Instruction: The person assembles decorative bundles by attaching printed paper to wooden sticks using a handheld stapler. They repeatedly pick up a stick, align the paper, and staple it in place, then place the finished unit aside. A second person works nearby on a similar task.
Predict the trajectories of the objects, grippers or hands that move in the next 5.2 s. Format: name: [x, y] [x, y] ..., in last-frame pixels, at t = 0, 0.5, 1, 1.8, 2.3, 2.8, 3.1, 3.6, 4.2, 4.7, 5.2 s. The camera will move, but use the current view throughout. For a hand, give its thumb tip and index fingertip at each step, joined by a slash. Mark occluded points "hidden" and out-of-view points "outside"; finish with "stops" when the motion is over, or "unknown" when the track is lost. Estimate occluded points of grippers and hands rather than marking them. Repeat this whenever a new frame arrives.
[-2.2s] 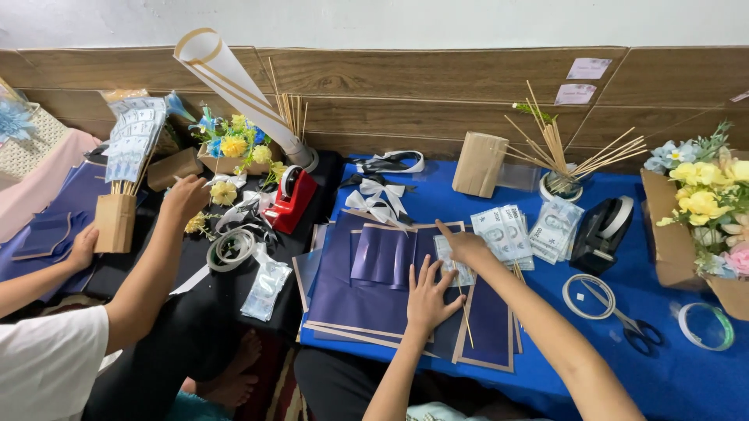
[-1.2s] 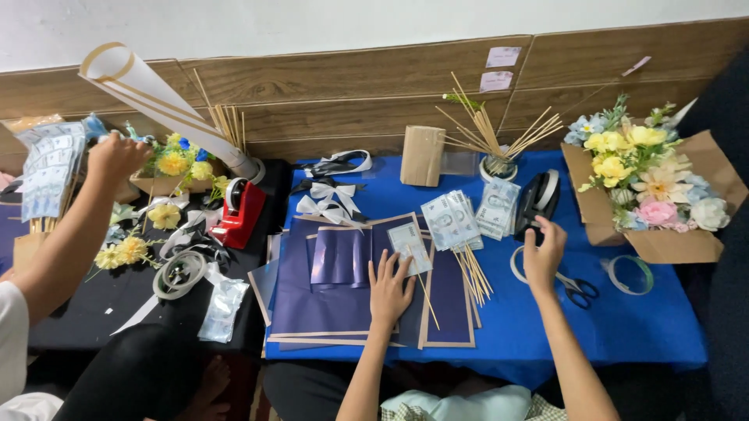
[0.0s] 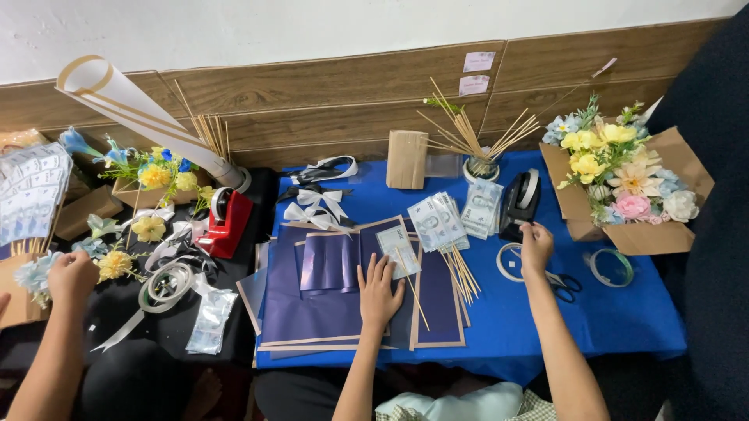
banknote in clear sleeve: [398, 250] [398, 251] [398, 251] [393, 249] [393, 249] [395, 247] [395, 247] [400, 248] [433, 221] stops
wooden stick: [413, 292] [413, 292] [414, 294] [413, 294] [413, 293] [415, 293] [416, 295] [416, 289] [432, 275] [455, 269] [456, 268]
piece of clear tape: [522, 225] [520, 228] [523, 236] [394, 241] [393, 241] [400, 239] hidden hidden hidden hidden hidden
left hand: [403, 281]/[395, 265] [403, 281]/[395, 266] [408, 281]/[395, 265] [412, 282]/[394, 265] [413, 283]/[399, 265] [414, 284]/[403, 271] [414, 285]/[403, 271] [401, 278]/[404, 268] [389, 271]/[382, 254] [395, 281]/[392, 272] [394, 281]/[391, 263]
right hand: [524, 222]/[523, 226] [519, 227]/[522, 231] [520, 238]/[521, 238] [409, 263]/[388, 242] [406, 263]/[384, 237] [406, 265]/[395, 231] [406, 267]/[399, 235] [417, 274]/[420, 258] [435, 288]/[442, 292] [460, 268]/[462, 273] [488, 270]/[484, 271]

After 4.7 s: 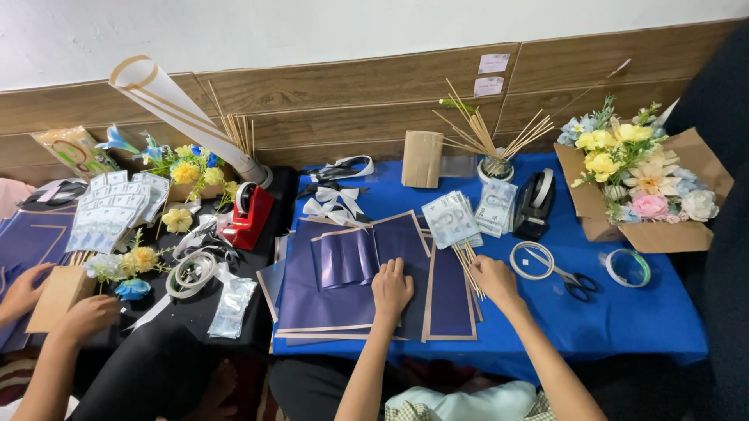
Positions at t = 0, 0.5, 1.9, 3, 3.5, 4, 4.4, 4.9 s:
banknote in clear sleeve: [447, 220] [446, 221] [461, 214] [471, 211] stops
wooden stick: [465, 267] [465, 265] [482, 259] [487, 257] stops
left hand: [405, 277]/[402, 269] [404, 278]/[401, 261] [428, 286]/[422, 268] stops
right hand: [469, 267]/[471, 271] [497, 268]/[493, 269] [479, 259]/[480, 261] [483, 261]/[485, 260] stops

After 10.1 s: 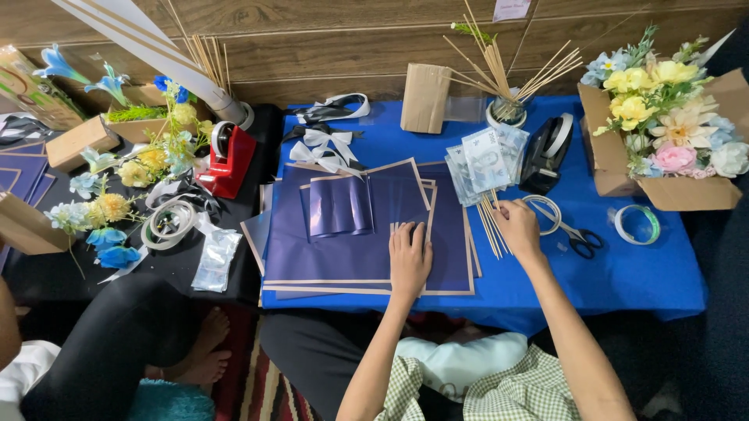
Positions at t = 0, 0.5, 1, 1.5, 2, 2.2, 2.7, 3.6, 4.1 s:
banknote in clear sleeve: [486, 159] [486, 162] [478, 170] stops
banknote in clear sleeve: [515, 151] [515, 151] [515, 151] [515, 151] [515, 151] [515, 151] [509, 150] [512, 153] [427, 216]
left hand: [428, 243]/[422, 225] [428, 242]/[422, 224] [428, 244]/[423, 226] [424, 241]/[420, 227] [418, 241]/[418, 224] [419, 245]/[417, 223] [418, 244]/[416, 222] [415, 252]/[419, 224] [409, 228]/[403, 205]
right hand: [494, 211]/[494, 205] [489, 212]/[491, 204] [485, 213]/[490, 206] [507, 182]/[498, 176] [506, 180]/[500, 175] [507, 180]/[499, 176] [513, 170]/[504, 158] [528, 131]/[522, 127] [433, 182]/[424, 169]

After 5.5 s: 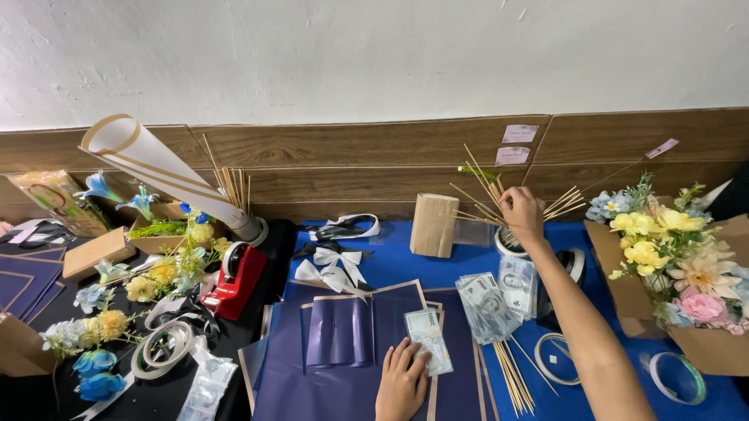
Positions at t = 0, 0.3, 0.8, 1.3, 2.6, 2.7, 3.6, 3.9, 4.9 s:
wooden stick: [511, 218] [517, 198] [488, 358] [451, 370] [514, 209] [511, 209] hidden hidden hidden
wooden stick: hidden hidden hidden hidden hidden hidden [518, 196] [551, 184] [449, 381]
left hand: [423, 370]/[429, 355] [425, 369]/[426, 356] [423, 365]/[425, 354] [419, 369]/[425, 357] [424, 386]/[429, 358] [425, 383]/[428, 358] [423, 387]/[428, 360] [427, 385]/[430, 356] [406, 378]/[431, 354]
right hand: [503, 200]/[502, 202] [522, 178]/[519, 176] [472, 310]/[470, 310] [443, 337]/[439, 332] [504, 202]/[506, 200] [503, 203]/[505, 199] [520, 177]/[519, 179] [569, 156]/[566, 158] [440, 344]/[438, 342]

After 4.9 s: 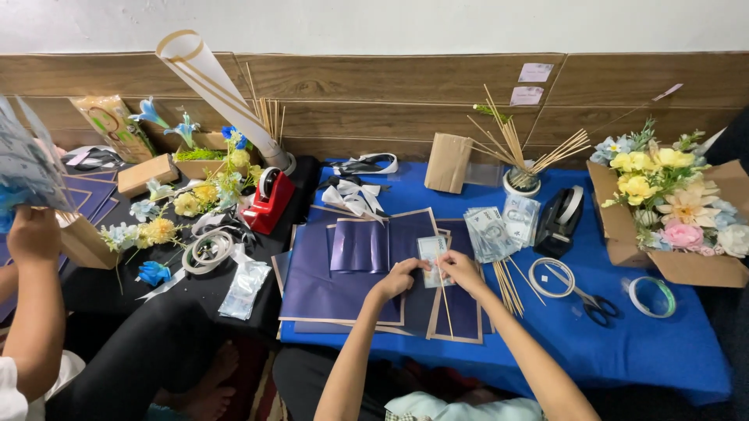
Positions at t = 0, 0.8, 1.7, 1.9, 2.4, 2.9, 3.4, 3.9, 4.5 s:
piece of clear tape: hidden hidden hidden hidden [556, 235] [558, 237] [559, 237] [557, 241] [544, 253]
left hand: [408, 288]/[431, 269] [438, 278]/[437, 265] [440, 279]/[440, 268] stops
right hand: [440, 265]/[438, 264] [448, 286]/[446, 276] [444, 289]/[445, 280] [447, 285]/[448, 276] [561, 243]/[561, 233] [563, 235]/[561, 236] [556, 226]/[565, 235] [556, 243]/[557, 248] [540, 257]/[543, 255]

